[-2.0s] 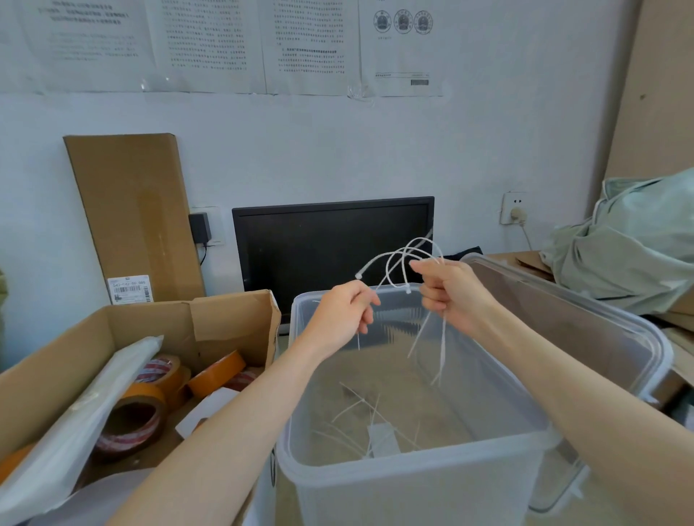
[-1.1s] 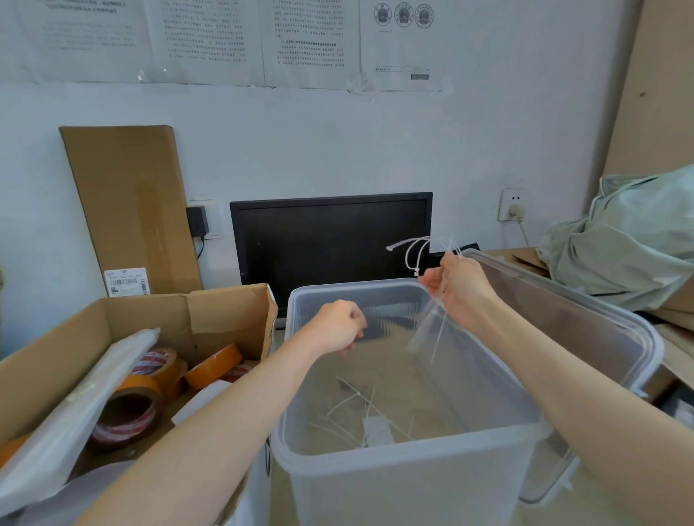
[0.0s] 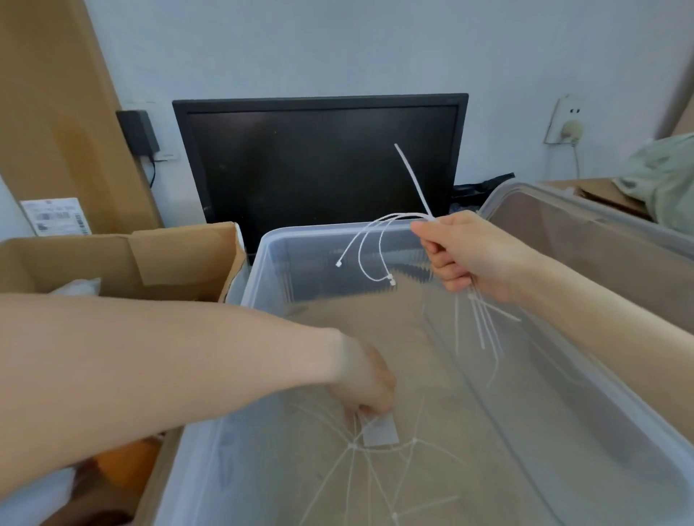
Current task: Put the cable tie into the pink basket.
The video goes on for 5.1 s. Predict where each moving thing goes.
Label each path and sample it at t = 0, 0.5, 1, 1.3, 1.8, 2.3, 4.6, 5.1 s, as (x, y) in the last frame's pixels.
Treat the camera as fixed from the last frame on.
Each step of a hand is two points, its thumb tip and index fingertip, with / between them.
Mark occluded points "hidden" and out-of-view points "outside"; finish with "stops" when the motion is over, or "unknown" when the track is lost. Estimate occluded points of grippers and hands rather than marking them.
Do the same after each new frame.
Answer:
bundle of white cable ties: (442, 249) (452, 234) (457, 221) (431, 202) (422, 217) (442, 209) (424, 214) (442, 194)
left hand: (360, 407)/(366, 402) (400, 324)/(403, 325) (307, 164)/(300, 196) (313, 177)/(335, 194) (368, 218)/(380, 255) (378, 232)/(382, 269) (400, 409)/(382, 419) (379, 255)/(380, 267)
right hand: (412, 224)/(437, 244) (426, 210)/(438, 236) (446, 199)/(449, 217) (431, 196)/(419, 182) (390, 178)/(386, 203) (464, 162)/(443, 164) (411, 190)/(405, 216) (438, 164)/(438, 194)

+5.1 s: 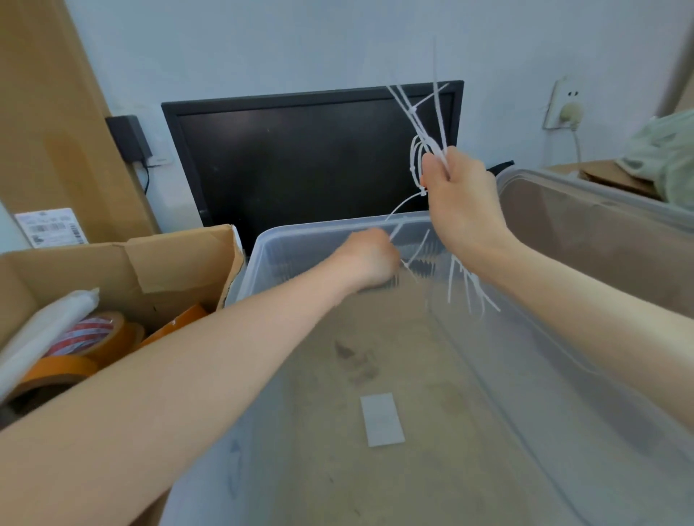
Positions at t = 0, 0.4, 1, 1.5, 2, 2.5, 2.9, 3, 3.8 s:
bundle of white cable ties: (442, 184) (462, 184) (443, 192) (465, 195) (466, 193) (461, 197) (462, 195) (463, 200) (438, 202)
left hand: (381, 251)/(382, 263) (372, 155)/(387, 182) (405, 192)/(409, 225) (338, 155)/(362, 192) (371, 176)/(384, 202) (400, 188)/(397, 224) (403, 194)/(398, 232) (396, 189)/(391, 232) (370, 168)/(380, 166)
right hand: (436, 154)/(439, 185) (449, 144)/(471, 162) (434, 165)/(431, 175) (463, 169)/(464, 169) (430, 171)/(445, 156) (431, 158)/(433, 165) (438, 154)/(429, 163) (457, 159)/(446, 166) (388, 192)/(391, 205)

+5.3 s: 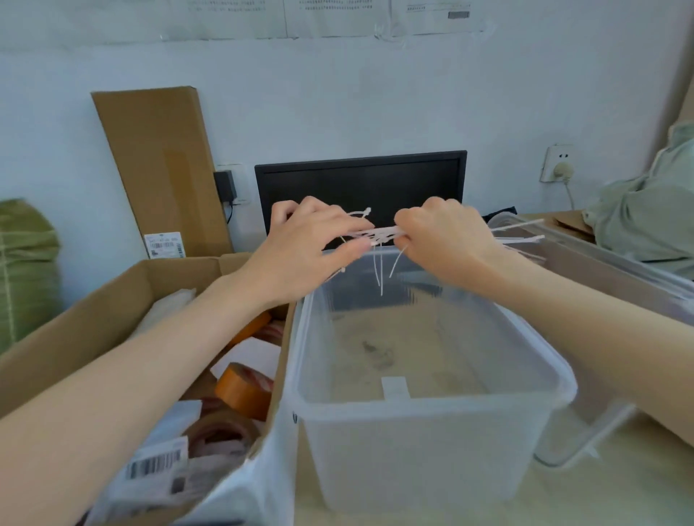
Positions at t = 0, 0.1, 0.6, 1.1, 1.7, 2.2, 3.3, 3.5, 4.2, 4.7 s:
bundle of white cable ties: (388, 234) (394, 243) (567, 383) outside outside outside outside stops
left hand: (367, 232)/(375, 219) (372, 239)/(382, 229) (558, 407)/(544, 392) outside outside outside outside outside outside outside
right hand: (400, 225)/(413, 233) (411, 231)/(425, 238) (585, 384)/(623, 405) outside outside outside outside outside outside outside

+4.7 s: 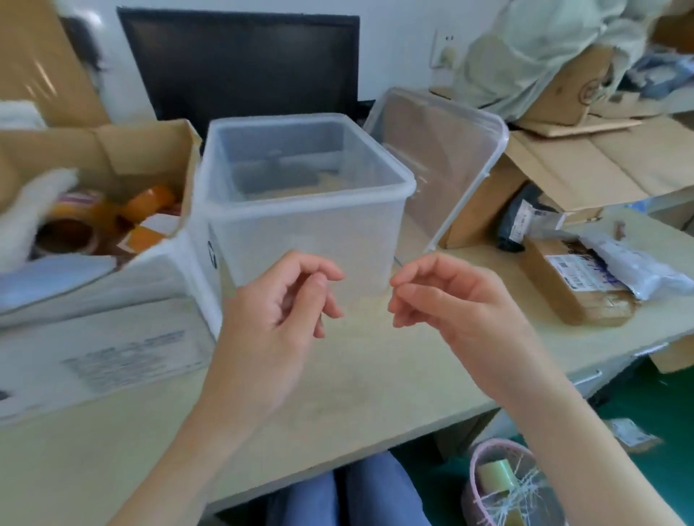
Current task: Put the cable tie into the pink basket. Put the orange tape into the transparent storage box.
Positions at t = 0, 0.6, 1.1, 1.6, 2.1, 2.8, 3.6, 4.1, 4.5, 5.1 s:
orange tape roll: (141, 241) (141, 241) (141, 241) (144, 229) (124, 91) (258, 139) (267, 227) stops
orange tape roll: (149, 203) (149, 203) (149, 203) (149, 203) (149, 203) (149, 203) (157, 188) (146, 80) (204, 66) (249, 136)
left hand: (323, 281)/(346, 283) (57, 96)/(91, 105) (143, 222)/(163, 205) (129, 235)/(139, 222) (104, 116)/(109, 97) (145, 78)/(149, 71) (156, 194)/(150, 181) (146, 109)/(143, 86) (197, 104)/(208, 84) (164, 111)/(168, 111)
right hand: (394, 294)/(395, 290) (167, 114)/(153, 118) (157, 129)/(150, 134) (173, 140)/(164, 141) (170, 77)/(168, 94) (270, 122)/(269, 129) (271, 191)/(267, 188) (234, 89)/(231, 98) (220, 65)/(225, 72) (259, 141)/(256, 143)

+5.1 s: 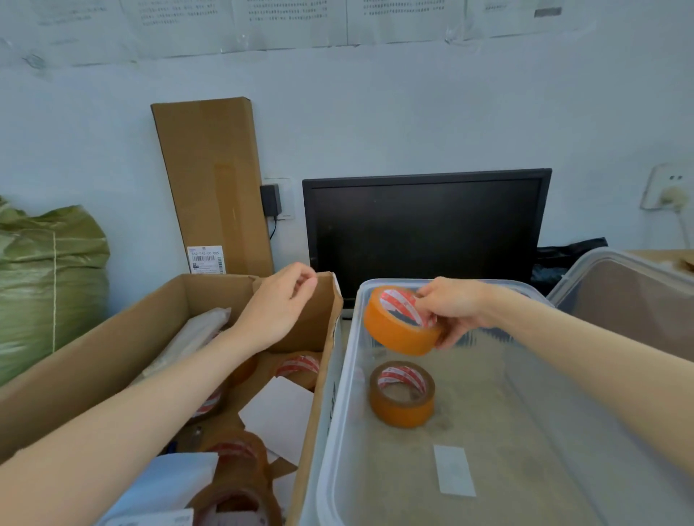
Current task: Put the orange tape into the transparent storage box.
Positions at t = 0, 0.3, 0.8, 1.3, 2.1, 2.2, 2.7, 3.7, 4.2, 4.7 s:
orange tape roll: (403, 320) (410, 371) (400, 375) (390, 383) stops
orange tape roll: (298, 370) (298, 370) (298, 370) (298, 370) (301, 257) (309, 254) (322, 252) (408, 314) (391, 360) (389, 358)
orange tape roll: (208, 401) (208, 401) (208, 401) (208, 401) (208, 401) (208, 401) (208, 401) (305, 247) (307, 267) (342, 276)
left hand: (316, 278)/(320, 277) (302, 290)/(306, 291) (299, 309)/(305, 309) (279, 369)/(280, 367) (286, 232)/(287, 226) (261, 235)/(275, 240) (202, 362)/(226, 349) (281, 237)/(283, 231) (285, 258)/(285, 251) (318, 253)/(319, 254)
right hand: (411, 313)/(405, 310) (423, 354)/(420, 355) (420, 371)/(410, 358) (386, 303)/(381, 306) (324, 246)/(326, 246) (334, 245)/(334, 244) (345, 244)/(348, 238) (421, 298)/(421, 299) (405, 339)/(404, 339) (402, 249)/(396, 254)

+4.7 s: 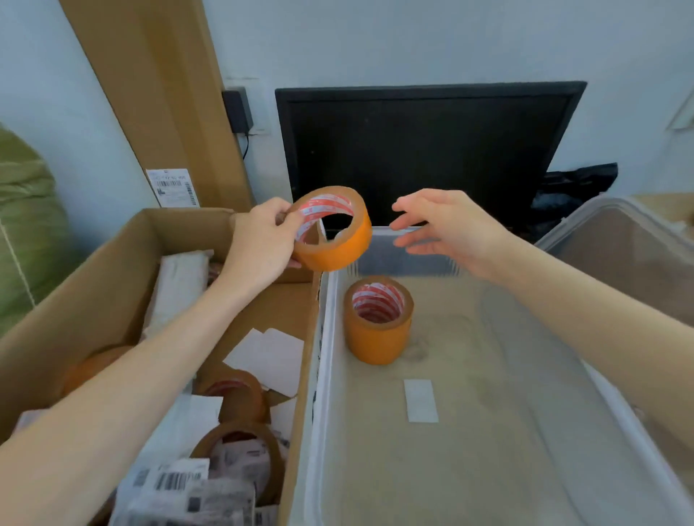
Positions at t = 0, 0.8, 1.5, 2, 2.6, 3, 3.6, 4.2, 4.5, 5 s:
orange tape roll: (329, 228) (389, 297) (378, 287) stops
orange tape roll: (232, 396) (232, 396) (232, 396) (241, 398) (278, 285) (393, 334) (433, 343) (421, 272) (384, 272) (379, 264)
orange tape roll: (237, 461) (237, 461) (237, 461) (237, 461) (237, 461) (237, 461) (257, 455) (260, 271) (277, 271) (288, 268)
left hand: (300, 203)/(302, 200) (284, 276)/(298, 273) (254, 347)/(259, 334) (231, 372)/(247, 368) (243, 241)/(241, 246) (285, 304)/(296, 290) (247, 422)/(271, 402) (242, 247)/(248, 280) (250, 254)/(260, 279) (260, 253)/(261, 279)
right hand: (396, 200)/(389, 203) (411, 277)/(419, 292) (403, 292)/(398, 271) (387, 363)/(365, 346) (366, 329)/(378, 286) (401, 355)/(404, 346) (435, 363)/(444, 354) (438, 285)/(447, 257) (402, 272)/(400, 263) (392, 236)/(396, 226)

